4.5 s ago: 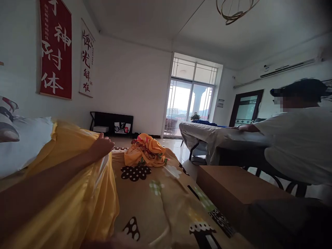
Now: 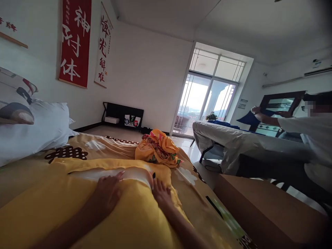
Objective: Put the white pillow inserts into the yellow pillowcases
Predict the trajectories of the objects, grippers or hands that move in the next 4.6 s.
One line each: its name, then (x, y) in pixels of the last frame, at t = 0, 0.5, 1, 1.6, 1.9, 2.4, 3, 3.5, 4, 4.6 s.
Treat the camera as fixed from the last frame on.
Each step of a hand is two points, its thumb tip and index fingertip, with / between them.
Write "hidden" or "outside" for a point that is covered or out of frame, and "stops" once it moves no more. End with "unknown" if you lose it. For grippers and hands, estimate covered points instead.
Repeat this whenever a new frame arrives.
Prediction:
yellow pillowcase: (109, 206) (110, 203) (110, 200) (112, 200) (110, 200) (119, 185) (121, 184) (124, 188) (122, 178) (118, 179)
white pillow insert: (114, 176) (113, 182) (112, 177) (109, 178) (110, 180) (102, 188) (112, 184) (117, 184) stops
left hand: (120, 189)/(128, 177) (156, 211)/(162, 199) (164, 192)/(162, 195) (166, 202)/(170, 196) (166, 211)/(168, 203) (166, 214)/(172, 206) (171, 207)/(179, 193) unknown
right hand: (157, 191)/(156, 179) (169, 189)/(166, 190) (177, 177)/(174, 174) (167, 172)/(167, 168) (167, 171)/(167, 174) (172, 162)/(171, 164) (167, 183)/(167, 167) (175, 174)/(171, 175) (184, 178)/(179, 179) (185, 178)/(180, 178)

